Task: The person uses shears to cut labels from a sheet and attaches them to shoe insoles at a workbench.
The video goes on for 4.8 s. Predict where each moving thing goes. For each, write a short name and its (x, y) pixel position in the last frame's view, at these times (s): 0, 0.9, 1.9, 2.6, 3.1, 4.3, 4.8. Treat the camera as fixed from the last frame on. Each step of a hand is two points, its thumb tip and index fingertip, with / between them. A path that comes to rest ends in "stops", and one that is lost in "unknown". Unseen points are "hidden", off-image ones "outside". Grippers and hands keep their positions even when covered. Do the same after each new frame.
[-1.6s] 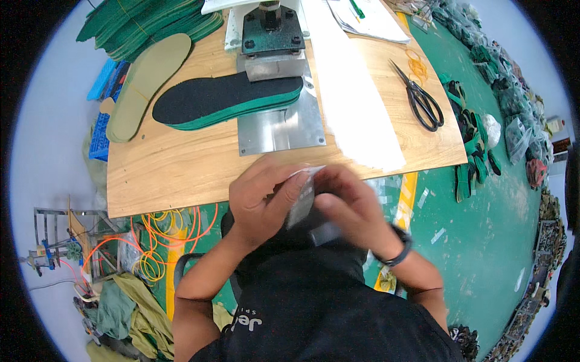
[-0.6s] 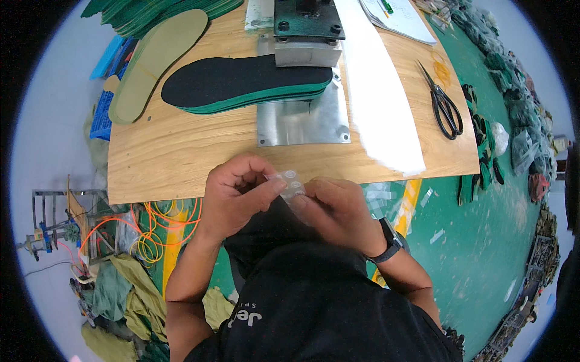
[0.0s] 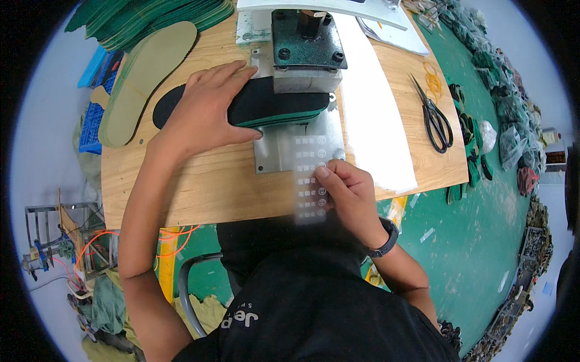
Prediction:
short clear label strip: (311, 179) (305, 135) (305, 136) (308, 127) (307, 127) (312, 119) (306, 125)
left hand: (246, 127)/(252, 70) (261, 121)/(255, 74) (254, 119)/(254, 87) (215, 94)/(212, 97) (224, 97)/(222, 94) (218, 78)/(217, 85) (227, 86)/(223, 89)
right hand: (321, 169)/(314, 182) (314, 117)/(307, 133) (317, 115)/(310, 131) (314, 119)/(312, 134) (312, 118)/(310, 136) (320, 116)/(311, 130) (314, 116)/(308, 133)

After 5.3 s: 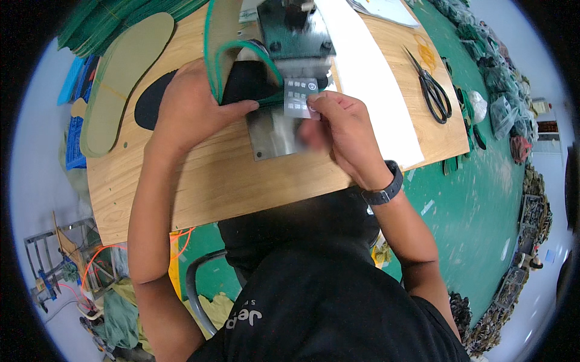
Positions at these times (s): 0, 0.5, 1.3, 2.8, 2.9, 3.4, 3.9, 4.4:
stack of black and green insoles: (228, 80) (218, 81) (224, 80) (218, 82) (220, 83) (225, 80) (212, 83) (210, 86)
short clear label strip: (301, 98) (306, 93) (300, 99) (297, 93) (297, 94) (319, 90) (309, 79) (295, 82)
left hand: (248, 102)/(237, 63) (194, 67)/(197, 71) (238, 91)/(225, 71) (205, 70)/(200, 75) (222, 80)/(211, 72) (234, 97)/(220, 82) (192, 65)/(194, 67) (197, 70)/(195, 72)
right hand: (315, 96)/(308, 115) (320, 98)/(318, 118) (313, 95)/(310, 117) (307, 91)/(311, 110) (308, 91)/(310, 110) (336, 94)/(330, 106) (324, 91)/(319, 103) (312, 90)/(312, 105)

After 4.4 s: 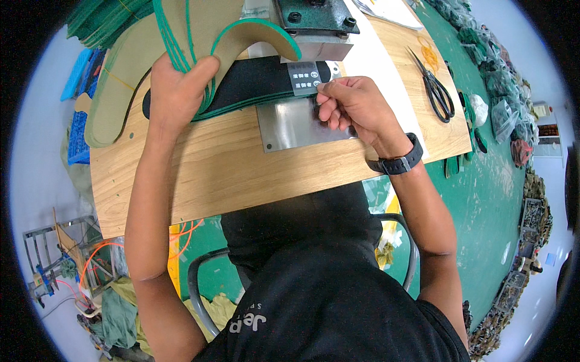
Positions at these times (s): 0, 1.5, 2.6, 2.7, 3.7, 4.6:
stack of black and green insoles: (222, 77) (236, 77) (216, 77) (215, 77) (215, 76) (232, 67)
left hand: (211, 60)/(208, 63) (246, 97)/(233, 76) (201, 63)/(201, 61) (201, 62)/(201, 61) (200, 62)/(198, 59) (238, 74)/(220, 56)
right hand: (321, 85)/(321, 100) (327, 90)/(330, 85) (317, 105)/(315, 85) (317, 104)/(315, 83) (319, 120)/(316, 105) (398, 93)/(400, 87)

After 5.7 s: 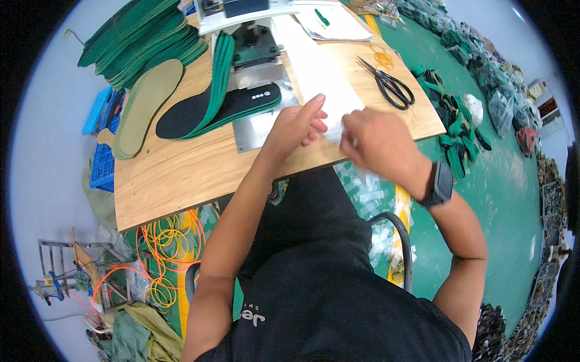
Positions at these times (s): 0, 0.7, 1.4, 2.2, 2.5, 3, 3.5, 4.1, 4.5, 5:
black-handled shears: (387, 83) (390, 81) (371, 123) (356, 174) (354, 173) (348, 178) (350, 188) (357, 208) (399, 108) (394, 99)
long clear label strip: (332, 122) (305, 150) (314, 142) (282, 160) (293, 167) (300, 174) (303, 181) (323, 207) (340, 181) (323, 179)
left hand: (319, 105)/(323, 115) (284, 85)/(298, 89) (306, 118)/(315, 116) (274, 134)/(284, 134) (290, 146)/(295, 148) (301, 152)/(304, 155) (299, 156)/(306, 167) (323, 188)/(323, 195) (345, 203)/(345, 199) (311, 169)/(317, 164)
right hand: (348, 137)/(353, 133) (403, 113)/(408, 99) (348, 144)/(361, 124) (358, 206)/(353, 177) (355, 202)/(352, 178) (352, 201)/(351, 190) (351, 219)/(356, 198) (356, 245)/(366, 220) (397, 120)/(412, 122) (396, 86)/(407, 87)

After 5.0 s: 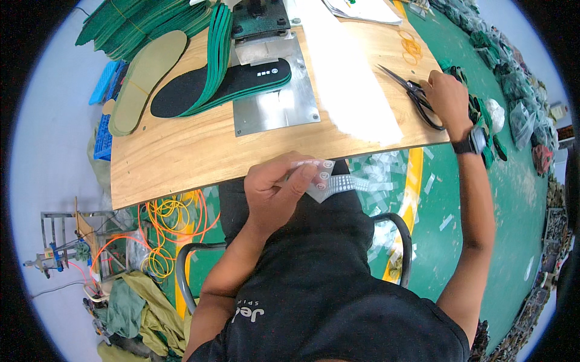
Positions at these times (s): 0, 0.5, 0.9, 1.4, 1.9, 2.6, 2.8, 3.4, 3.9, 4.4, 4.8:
stack of black and green insoles: (216, 81) (216, 81) (216, 81) (216, 81) (216, 81) (219, 81) (211, 78) (192, 77) (193, 80) (191, 82) (187, 81)
long clear label strip: (321, 184) (255, 173) (230, 166) (228, 214) (264, 159) (249, 139) (211, 162) (268, 121) (270, 124) (272, 124) (262, 119)
left hand: (309, 171)/(316, 165) (233, 151)/(241, 147) (206, 146)/(215, 144) (203, 204)/(209, 190) (209, 102)/(188, 49) (217, 99)/(214, 74) (203, 93)/(203, 73) (174, 79)/(170, 59) (181, 80)/(179, 65) (183, 77)/(180, 65) (183, 75)/(180, 64)
right hand: (418, 80)/(430, 83) (285, 118)/(278, 108) (276, 78)/(273, 88) (244, 245)/(237, 218) (273, 159)/(271, 152) (263, 171)/(260, 162) (242, 177)/(244, 177) (275, 104)/(274, 119) (278, 104)/(278, 119) (273, 96)/(274, 109) (265, 95)/(268, 110)

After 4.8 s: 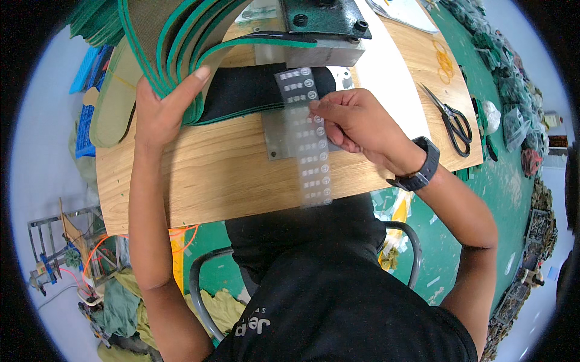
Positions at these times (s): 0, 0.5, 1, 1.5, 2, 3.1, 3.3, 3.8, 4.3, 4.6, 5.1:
left hand: (204, 68)/(196, 49) (206, 73)/(198, 53) (209, 69)/(196, 48) (206, 72)/(193, 52) (210, 73)/(198, 51) (207, 76)/(190, 45) (207, 79)/(191, 47) stops
right hand: (315, 107)/(316, 126) (316, 103)/(323, 122) (318, 101)/(326, 123) (319, 103)/(326, 125) (317, 101)/(325, 124) (317, 102)/(326, 124) (316, 102)/(326, 124) (320, 104)/(326, 125) (320, 103)/(330, 128) stops

